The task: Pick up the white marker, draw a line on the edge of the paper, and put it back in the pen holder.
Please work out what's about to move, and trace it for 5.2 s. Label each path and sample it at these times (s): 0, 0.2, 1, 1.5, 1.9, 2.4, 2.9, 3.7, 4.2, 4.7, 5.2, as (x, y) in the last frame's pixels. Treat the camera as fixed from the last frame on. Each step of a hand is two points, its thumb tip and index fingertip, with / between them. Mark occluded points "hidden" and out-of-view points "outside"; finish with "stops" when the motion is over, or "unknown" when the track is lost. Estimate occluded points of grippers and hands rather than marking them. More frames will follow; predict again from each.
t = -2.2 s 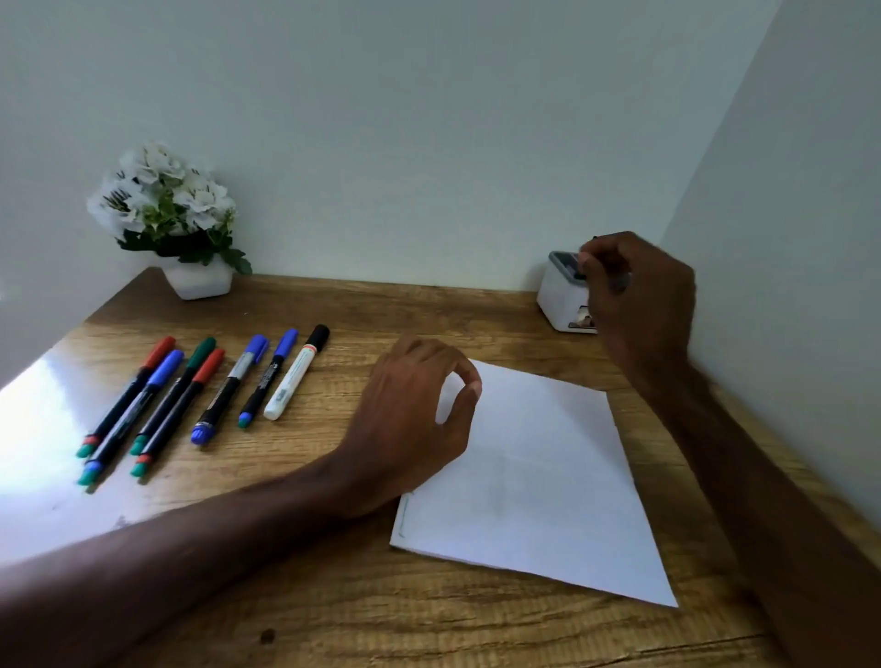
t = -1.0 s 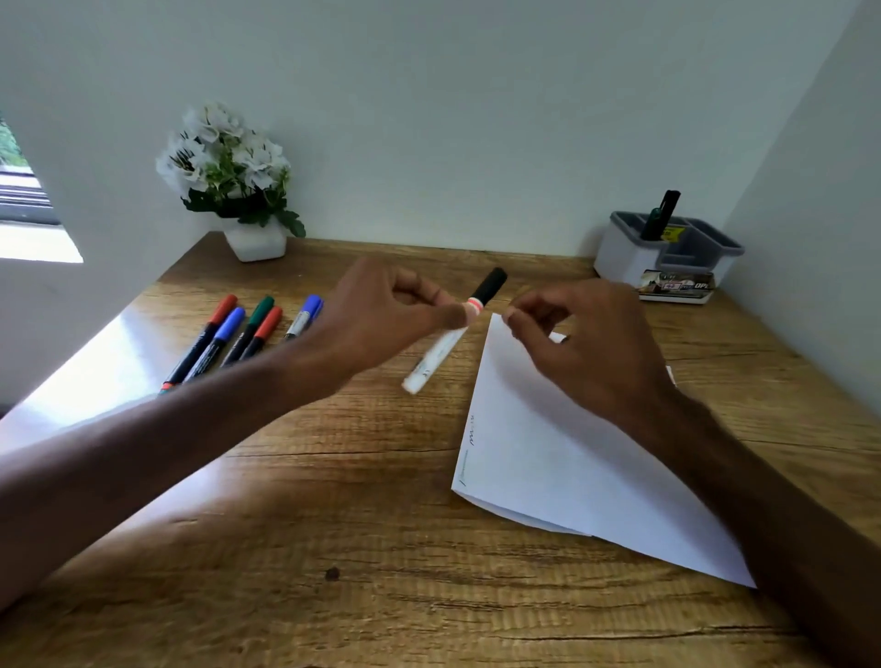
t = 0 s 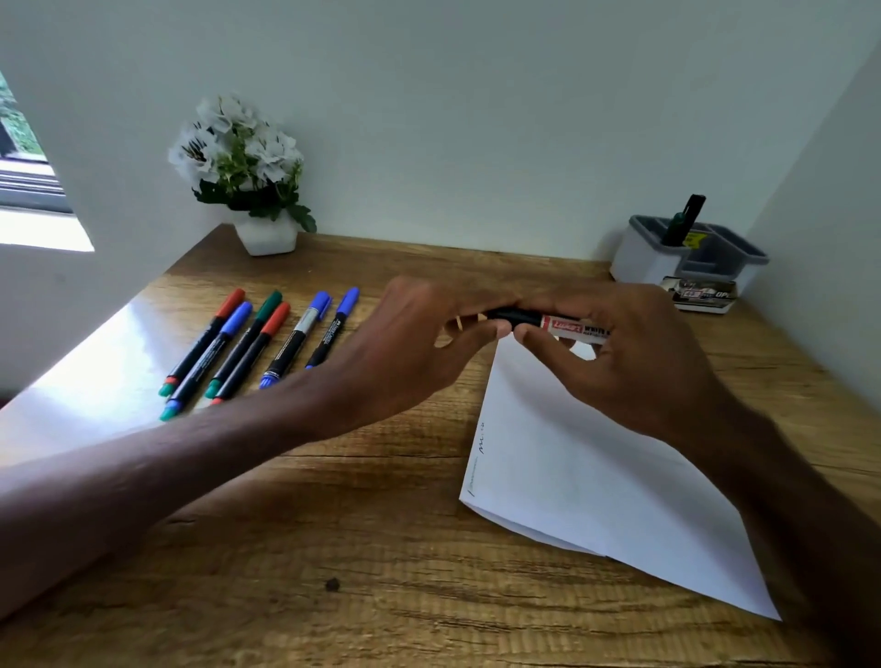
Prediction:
white marker: (567, 326) (574, 335) (569, 355) (570, 359) (584, 335) (590, 305) (584, 395) (557, 384) (568, 393) (563, 399) (560, 394)
black marker cap: (509, 317) (522, 325) (520, 342) (517, 346) (482, 325) (467, 318) (492, 366) (487, 381) (496, 387) stops
left hand: (506, 321)/(513, 298) (502, 324)/(513, 323) (499, 336)/(513, 332) (488, 339)/(507, 332) (484, 326)/(492, 325) (452, 308)/(457, 345) (491, 368)/(501, 358) (492, 390)/(505, 371) stops
right hand: (522, 321)/(511, 299) (518, 327)/(517, 317) (509, 352)/(508, 334) (505, 355)/(506, 337) (548, 324)/(543, 310) (553, 337)/(528, 290) (527, 391)/(513, 392) (509, 419)/(499, 398) (515, 416)/(512, 421) (509, 424)/(508, 428) (506, 417)/(506, 423)

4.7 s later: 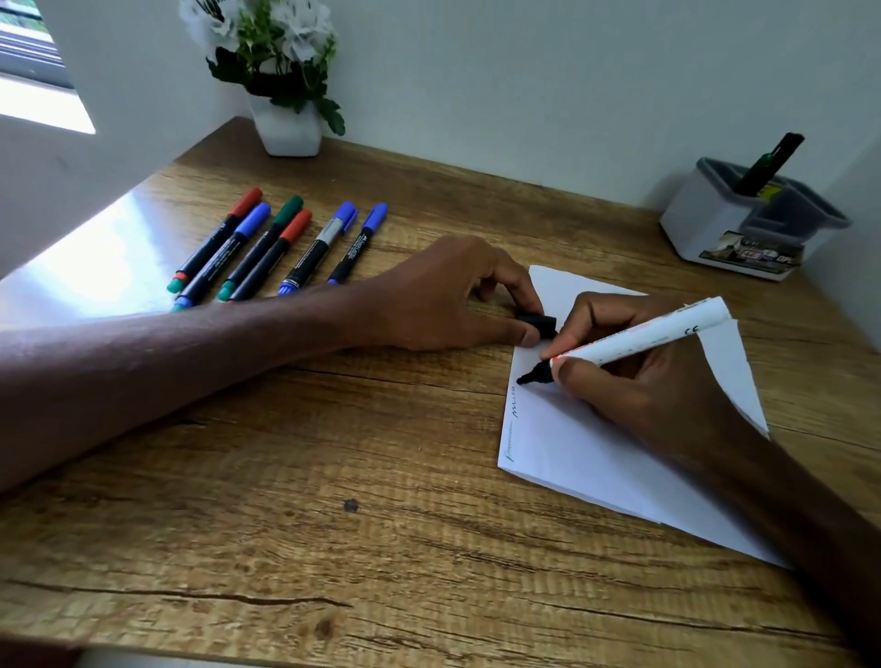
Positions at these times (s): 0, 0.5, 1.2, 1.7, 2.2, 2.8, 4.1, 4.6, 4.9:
white marker: (628, 340) (624, 334) (623, 327) (623, 322) (623, 316) (625, 315) (656, 256) (629, 282) (625, 282)
black marker cap: (540, 325) (540, 322) (534, 317) (533, 315) (535, 309) (535, 298) (543, 267) (552, 263) (557, 258)
left hand: (536, 331)/(545, 312) (533, 329)/(545, 310) (525, 325)/(541, 310) (524, 323)/(543, 310) (525, 312)/(540, 305) (519, 300)/(530, 293) (526, 281)/(547, 256) (528, 267)/(539, 268) (540, 264)/(552, 261)
right hand: (549, 365)/(547, 369) (546, 357)/(546, 363) (545, 344)/(549, 351) (550, 337)/(553, 343) (553, 324)/(554, 334) (554, 325)/(556, 334) (634, 266)/(638, 251) (616, 278)/(615, 265) (616, 270)/(609, 272)

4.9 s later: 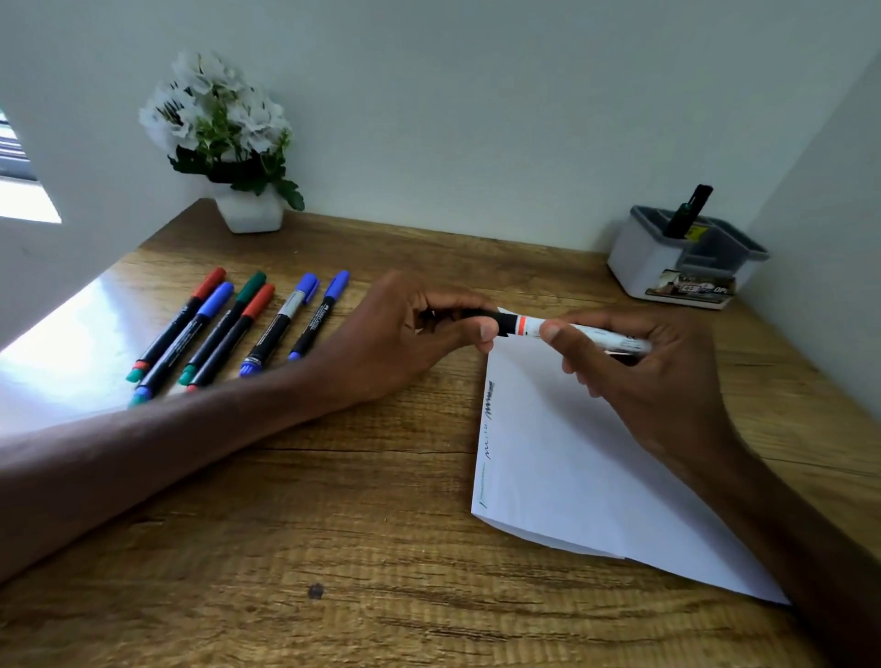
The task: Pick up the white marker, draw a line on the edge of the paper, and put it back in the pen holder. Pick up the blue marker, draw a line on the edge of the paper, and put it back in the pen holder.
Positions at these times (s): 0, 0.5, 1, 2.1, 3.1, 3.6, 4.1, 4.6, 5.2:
white marker: (567, 333) (608, 285) (695, 128) hidden hidden hidden hidden hidden hidden
black marker cap: (497, 322) (602, 246) (721, 78) hidden (674, 220) stops
thin blue marker with black barrel: (318, 315) (318, 315) (318, 315) (318, 315) (318, 315) (345, 341) (375, 369) (426, 383) (494, 356)
blue marker cap: (336, 285) (336, 285) (336, 285) (336, 285) (336, 285) (379, 307) (424, 330) (423, 323) (463, 319)
left hand: (489, 323)/(501, 318) (498, 324)/(509, 294) (495, 335)/(503, 323) (488, 328)/(500, 324) (439, 322)/(431, 296) (360, 289)/(371, 268) (422, 331)/(431, 289) (431, 298)/(437, 290) (499, 314)/(493, 282)
right hand: (556, 324)/(552, 325) (605, 291)/(603, 265) (700, 107)/(713, 96) (667, 193)/(694, 165) (484, 365)/(474, 358) (485, 365)/(473, 362) (487, 362)/(476, 360) (494, 346)/(483, 344) (521, 315)/(497, 314)

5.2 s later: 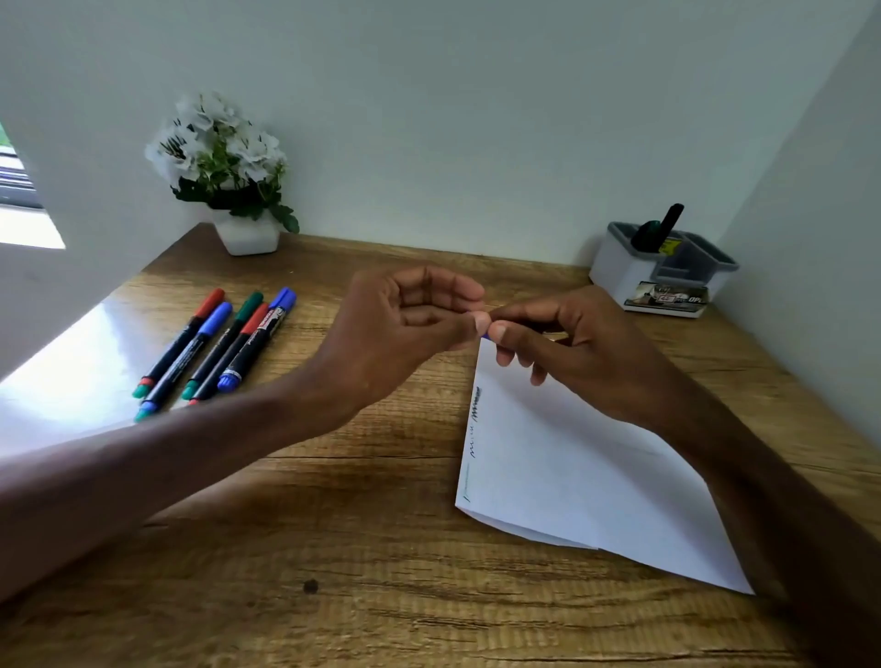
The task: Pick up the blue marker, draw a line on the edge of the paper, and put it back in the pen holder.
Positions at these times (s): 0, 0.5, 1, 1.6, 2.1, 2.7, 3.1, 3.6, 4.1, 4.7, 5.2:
thin blue marker with black barrel: (475, 366) (534, 340) (571, 320) (572, 338) (555, 347) (548, 352) (546, 349) (547, 345) stops
blue marker cap: (447, 333) (482, 329) (435, 308) (447, 348) (447, 365) stops
left hand: (478, 328)/(473, 299) (480, 339)/(499, 296) (434, 317)/(441, 313) (479, 419)/(496, 340) (483, 442)/(491, 368) stops
right hand: (500, 328)/(478, 327) (489, 333)/(480, 343) (572, 301)/(541, 290) (525, 339)/(500, 353) (507, 386)/(502, 388) (499, 390)/(496, 394) (499, 384)/(495, 387) (501, 378)/(494, 380) (499, 375)/(494, 375) stops

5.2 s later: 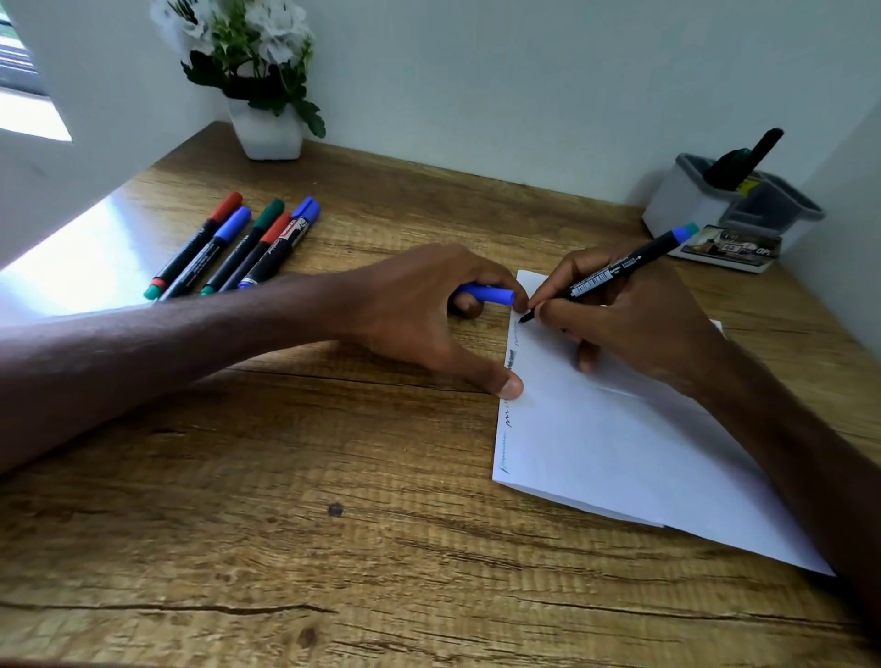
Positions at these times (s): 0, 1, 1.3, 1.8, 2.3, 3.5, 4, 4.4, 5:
thin blue marker with black barrel: (610, 273) (642, 231) (649, 224) (608, 259) (597, 266) (596, 265) (596, 261) (637, 231) (663, 199)
blue marker cap: (489, 293) (499, 258) (491, 253) (500, 292) (498, 293) (499, 294) (499, 294) (497, 285) (509, 249)
left hand: (532, 380)/(537, 304) (487, 268)/(512, 270) (478, 260)/(499, 276) (527, 367)/(542, 291) (528, 366)/(541, 293) (527, 367)/(543, 294) (528, 367)/(541, 294) (528, 348)/(537, 289) (493, 251)/(522, 265)
right hand: (542, 305)/(538, 310) (593, 242)/(591, 232) (610, 245)/(596, 235) (579, 277)/(564, 281) (569, 279)/(556, 282) (569, 277)/(558, 282) (572, 276)/(558, 283) (598, 249)/(584, 250) (648, 203)/(627, 205)

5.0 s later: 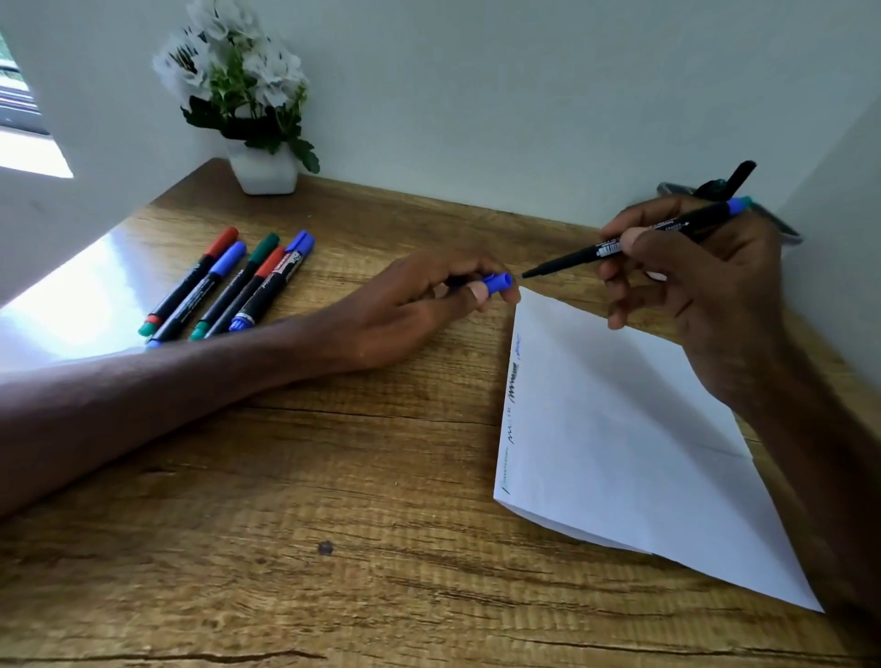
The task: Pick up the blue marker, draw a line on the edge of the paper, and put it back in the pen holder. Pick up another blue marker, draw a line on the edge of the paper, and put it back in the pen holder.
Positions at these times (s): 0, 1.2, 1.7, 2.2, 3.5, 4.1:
thin blue marker with black barrel: (637, 238) (582, 284) (672, 234) outside (818, 223) (818, 223)
blue marker cap: (494, 284) (503, 280) (684, 195) outside (833, 210) (833, 210)
thick blue marker with grey band: (273, 281) (273, 281) (273, 281) (273, 281) (273, 281) (291, 259)
red-capped marker: (189, 281) (189, 281) (189, 281) (189, 281) (189, 281) (224, 252)
blue-capped marker with green end: (195, 296) (195, 296) (195, 296) (195, 296) (195, 296) (232, 263)
green-capped marker: (235, 285) (235, 285) (235, 285) (235, 285) (235, 285) (269, 248)
red-capped marker: (245, 293) (245, 293) (245, 293) (245, 293) (245, 293) (278, 259)
left hand: (481, 282)/(510, 295) (522, 284)/(528, 292) (587, 267)/(597, 254) (569, 288)/(588, 280) (531, 281)/(551, 267) (359, 290)/(327, 249)
right hand: (627, 237)/(608, 239) (569, 291)/(564, 267) (652, 240)/(672, 197) outside (528, 379)/(524, 347) (532, 369)/(524, 338)

